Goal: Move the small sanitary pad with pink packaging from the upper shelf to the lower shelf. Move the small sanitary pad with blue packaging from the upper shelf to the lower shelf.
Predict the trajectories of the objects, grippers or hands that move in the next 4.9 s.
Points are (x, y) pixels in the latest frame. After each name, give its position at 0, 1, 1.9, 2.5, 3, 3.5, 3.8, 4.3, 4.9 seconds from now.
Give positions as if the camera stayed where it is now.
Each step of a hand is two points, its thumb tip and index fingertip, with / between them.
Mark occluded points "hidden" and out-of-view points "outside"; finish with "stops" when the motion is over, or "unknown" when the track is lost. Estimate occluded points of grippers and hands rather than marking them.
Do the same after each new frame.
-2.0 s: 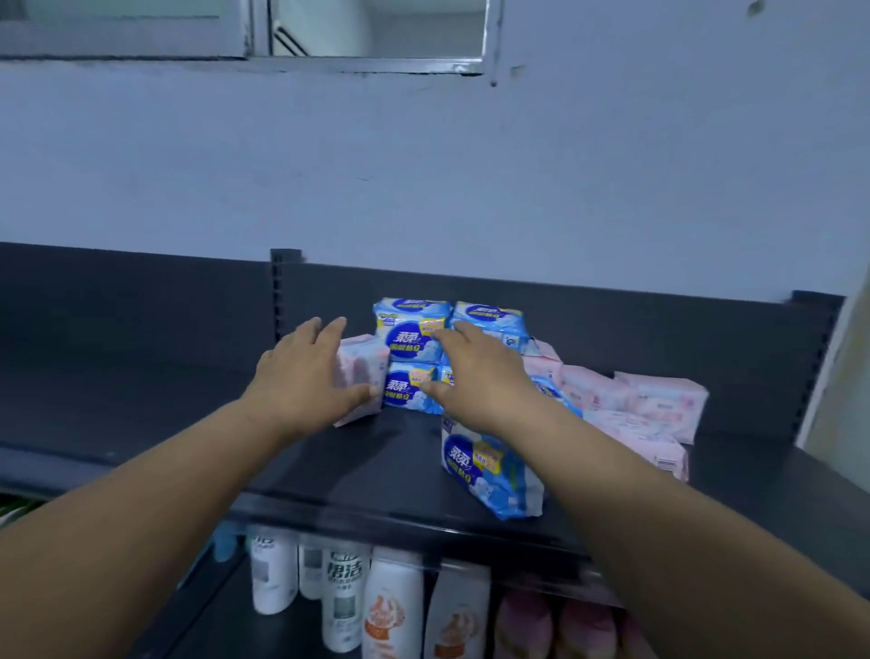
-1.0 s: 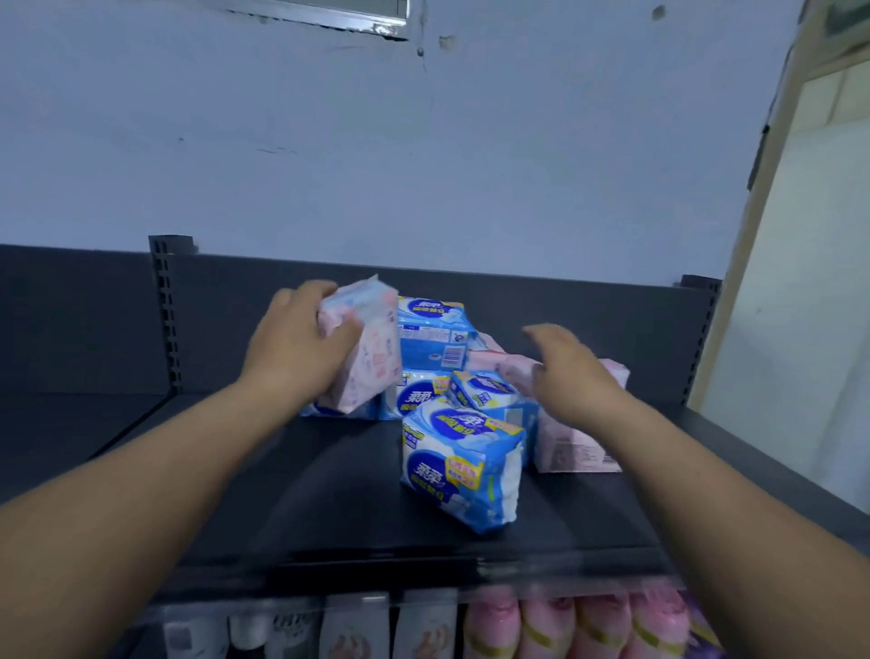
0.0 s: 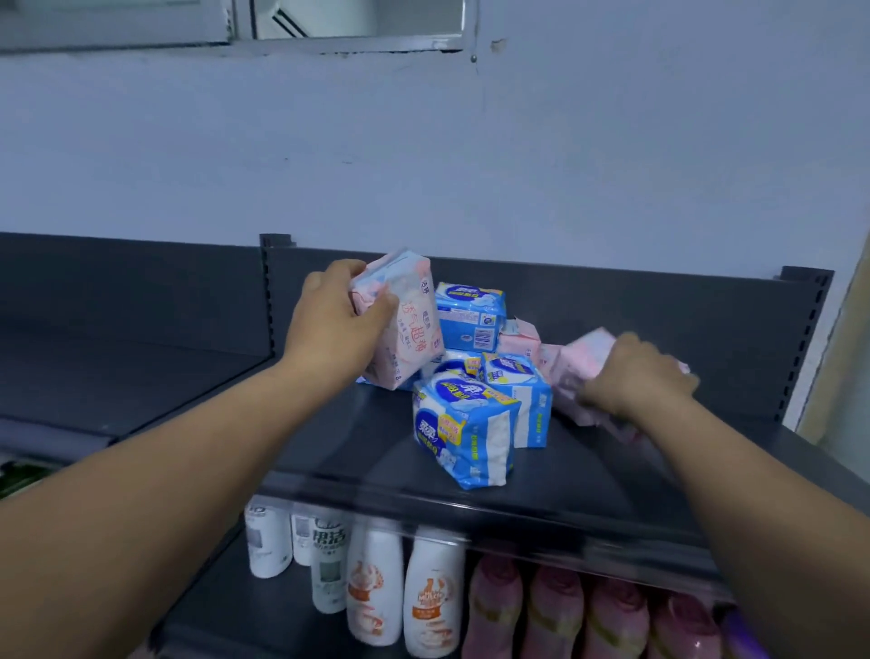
small pink sanitary pad pack: (400, 318) hidden outside outside outside outside stops
small pink sanitary pad pack: (598, 376) hidden outside outside outside outside stops

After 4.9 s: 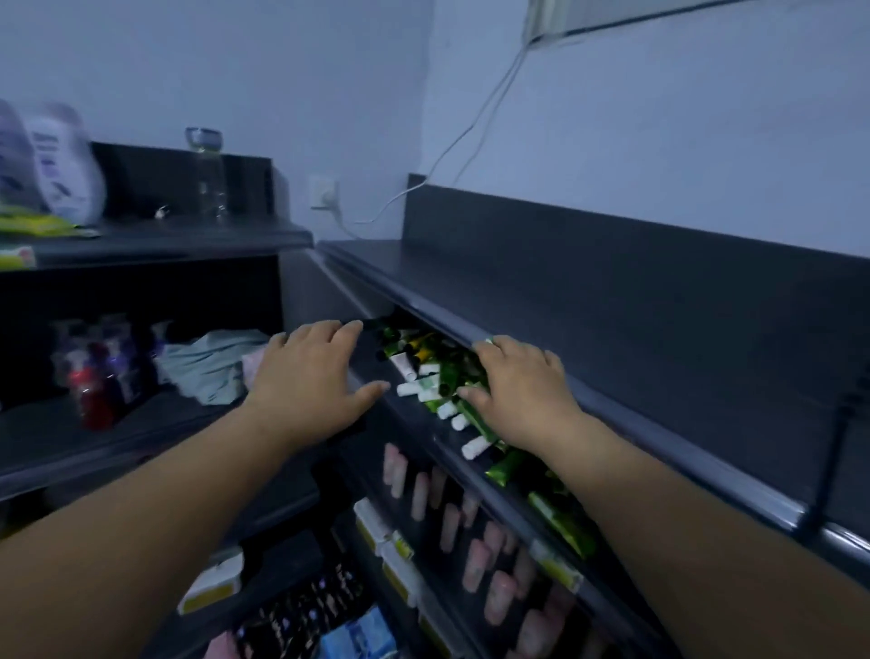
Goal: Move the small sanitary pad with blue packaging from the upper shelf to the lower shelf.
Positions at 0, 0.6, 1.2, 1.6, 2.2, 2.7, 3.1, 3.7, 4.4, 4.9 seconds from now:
small light blue sanitary pad pack: hidden hidden outside outside outside outside outside (339, 510) (268, 587) outside
small light blue sanitary pad pack: hidden hidden hidden hidden hidden hidden outside (444, 522) (328, 573) outside
left hand: (389, 378)/(360, 312) (726, 360)/(676, 273) outside outside outside outside outside (370, 506)/(355, 523) (285, 582)/(260, 598) outside
right hand: (459, 382)/(474, 346) (794, 380)/(809, 326) outside outside outside outside outside (425, 510)/(463, 448) (318, 576)/(330, 539) outside/(303, 638)

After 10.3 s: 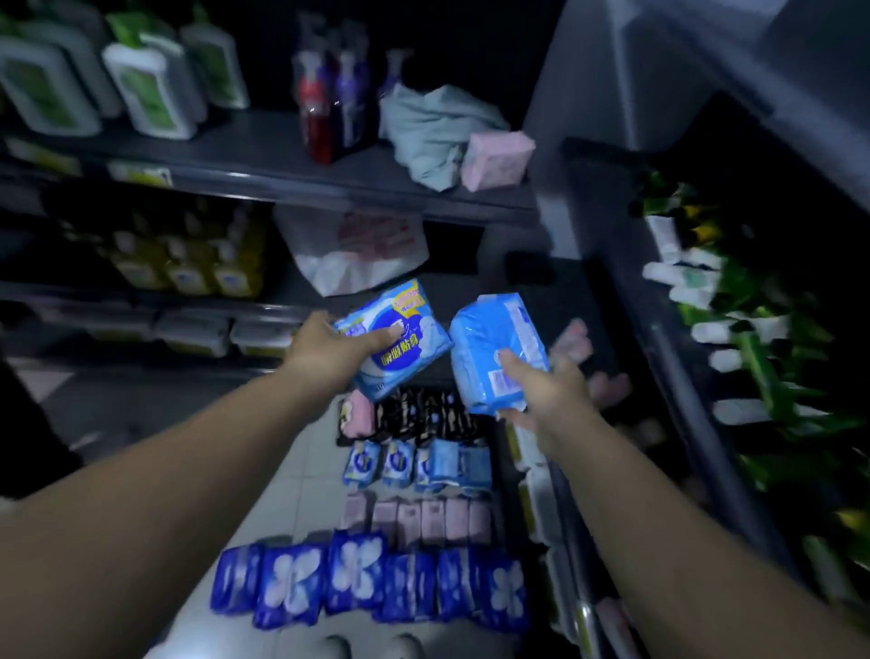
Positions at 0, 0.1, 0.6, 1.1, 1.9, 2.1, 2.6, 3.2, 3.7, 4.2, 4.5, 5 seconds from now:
small light blue sanitary pad pack: (394, 338) (365, 362) (369, 440) (384, 457) (398, 461) stops
small light blue sanitary pad pack: (498, 352) (452, 372) (412, 443) (414, 456) stops
left hand: (410, 329)/(369, 332) (373, 351)/(344, 360) (375, 426)/(359, 447) (385, 471)/(381, 469) (439, 413)/(419, 362) (487, 396)/(470, 323) outside unknown
right hand: (496, 355)/(511, 368) (453, 375)/(461, 385) (411, 443)/(422, 452) (415, 468)/(427, 466) (477, 405)/(495, 382) (526, 393)/(551, 360) outside unknown

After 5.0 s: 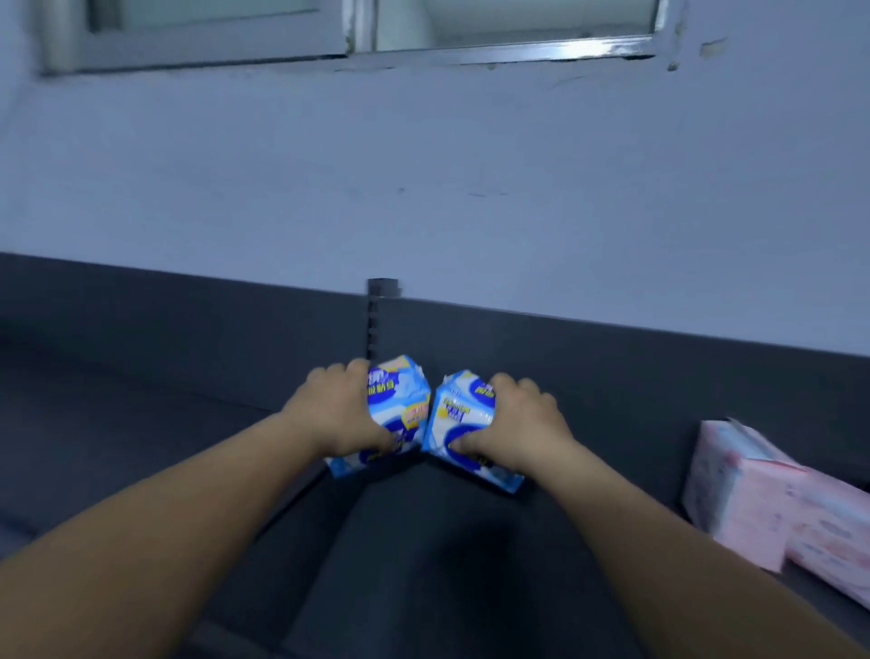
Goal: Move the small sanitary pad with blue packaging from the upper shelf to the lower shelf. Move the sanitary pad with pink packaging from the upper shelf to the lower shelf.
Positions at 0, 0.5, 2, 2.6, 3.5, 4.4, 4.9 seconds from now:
small light blue sanitary pad pack: (385, 412) outside outside outside hidden hidden hidden
small light blue sanitary pad pack: (472, 427) outside outside outside outside hidden hidden
left hand: (398, 444)/(370, 377) outside outside outside outside outside (439, 499)/(396, 367)
right hand: (451, 440)/(488, 391) outside/(52, 348) outside outside outside outside/(56, 415) (512, 509)/(532, 408)

